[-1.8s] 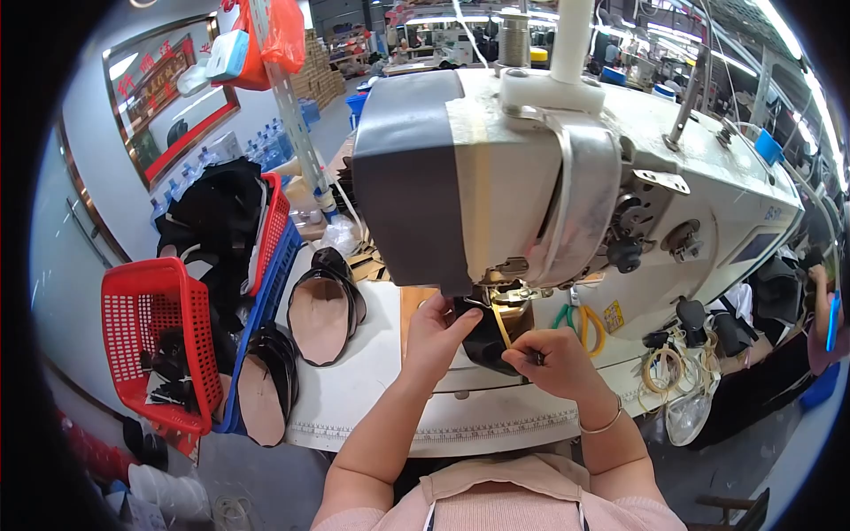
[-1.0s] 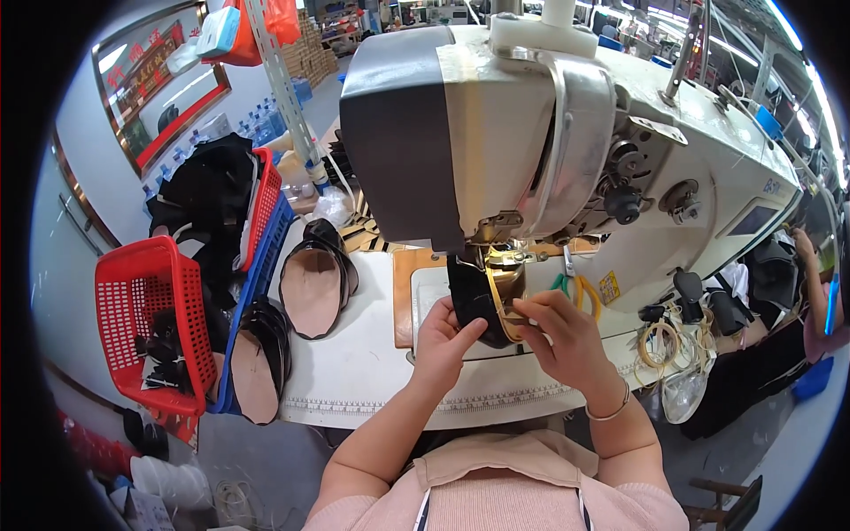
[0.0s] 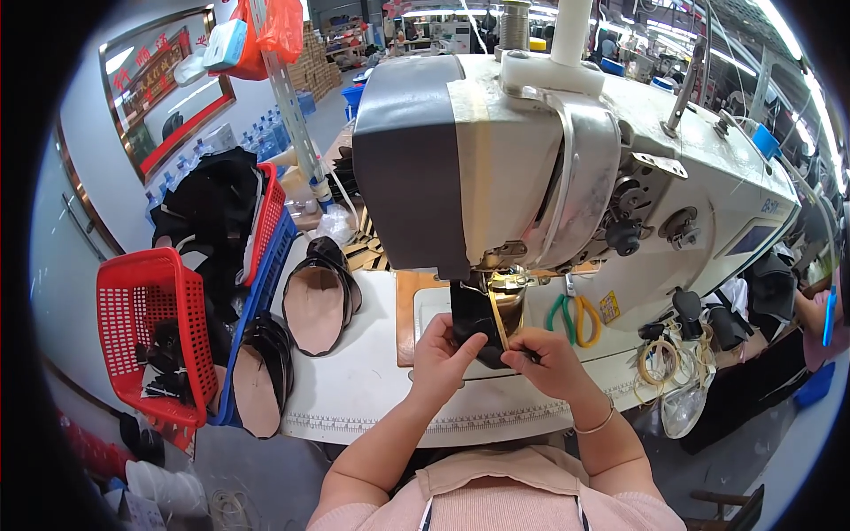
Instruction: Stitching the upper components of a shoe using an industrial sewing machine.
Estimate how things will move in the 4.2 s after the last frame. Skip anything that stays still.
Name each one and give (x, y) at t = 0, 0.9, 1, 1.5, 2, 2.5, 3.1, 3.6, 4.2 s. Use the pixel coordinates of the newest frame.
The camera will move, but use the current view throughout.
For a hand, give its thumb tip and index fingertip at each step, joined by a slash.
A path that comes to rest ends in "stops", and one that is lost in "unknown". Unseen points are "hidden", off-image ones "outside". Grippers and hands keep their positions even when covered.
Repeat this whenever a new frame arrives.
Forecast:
black patent shoe upper with tan lining: (475, 320) (496, 320) (506, 320) (470, 326) (476, 322) (472, 319) stops
small dark thread snips: (531, 356) (528, 360) (528, 360) (526, 362) (525, 354) (518, 339) (521, 333) (523, 345) (517, 329)
left hand: (482, 336)/(470, 319) (476, 339)/(487, 330) (498, 353)/(503, 336) (473, 334)/(473, 322) (479, 322)/(480, 311) (475, 303)/(475, 296) (483, 325)/(467, 296) (474, 318)/(457, 288) (466, 297)/(455, 281)
right hand: (504, 358)/(512, 356) (480, 379)/(482, 360) (472, 378)/(474, 356) (497, 361)/(504, 357) (498, 352)/(505, 348) (493, 332)/(499, 330) (492, 334)/(498, 332) (495, 339)/(501, 340) (490, 321)/(492, 322)

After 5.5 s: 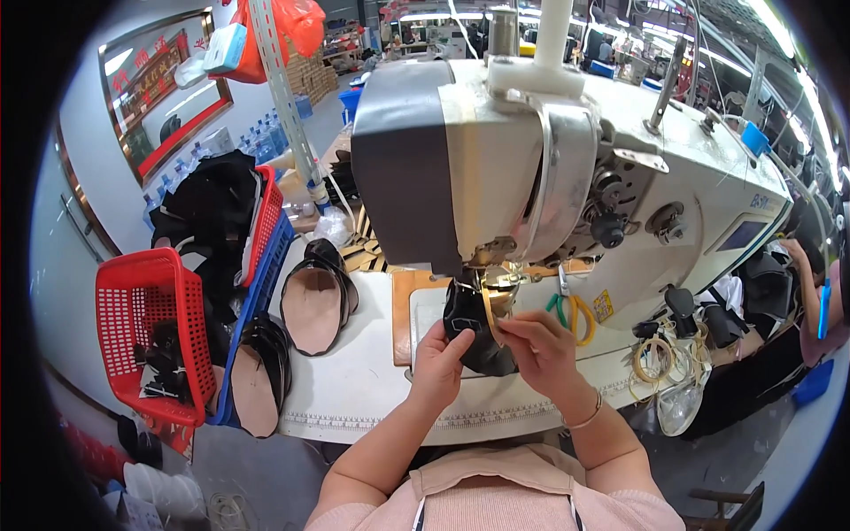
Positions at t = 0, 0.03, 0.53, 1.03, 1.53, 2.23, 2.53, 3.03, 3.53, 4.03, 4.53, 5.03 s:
black patent shoe upper with tan lining: (478, 329) (478, 329) (471, 327) (474, 329) (472, 333) (474, 334) (474, 333) (486, 332) (543, 389) stops
small dark thread snips: hidden hidden hidden hidden hidden hidden hidden (549, 357) (623, 374) (614, 383) stops
left hand: (470, 330)/(470, 316) (468, 328)/(469, 316) (467, 316)/(463, 310) (468, 314)/(465, 307) (464, 299)/(463, 290) (463, 295)/(462, 280) (462, 289)/(461, 279) (479, 308)/(476, 314) (552, 424)/(565, 409) (432, 460)/(436, 439) (450, 437)/(450, 418) (323, 456)/(323, 451)
right hand: (497, 338)/(499, 320) (500, 336)/(504, 320) (500, 326)/(503, 323) (512, 314)/(500, 299) (512, 323)/(494, 300) (515, 326)/(494, 300) (521, 328)/(503, 306) (547, 319)/(532, 321) (604, 375)/(595, 351) (593, 383)/(588, 370) stops

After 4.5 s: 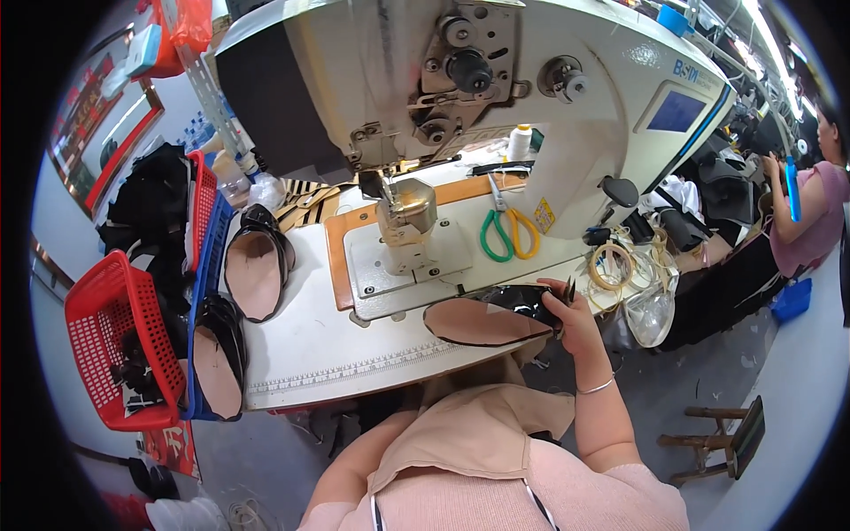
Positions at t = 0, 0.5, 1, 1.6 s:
black patent shoe upper with tan lining: (494, 316) (492, 316) (438, 295) (468, 318)
small dark thread snips: (568, 292) (566, 293) (468, 290) hidden
left hand: (421, 385)/(416, 366) (304, 432)/(304, 428) (421, 377)/(423, 362) (485, 354)/(487, 332)
right hand: (545, 295)/(539, 282) (542, 296)/(540, 286) (521, 303)/(521, 281) (503, 331)/(506, 320)

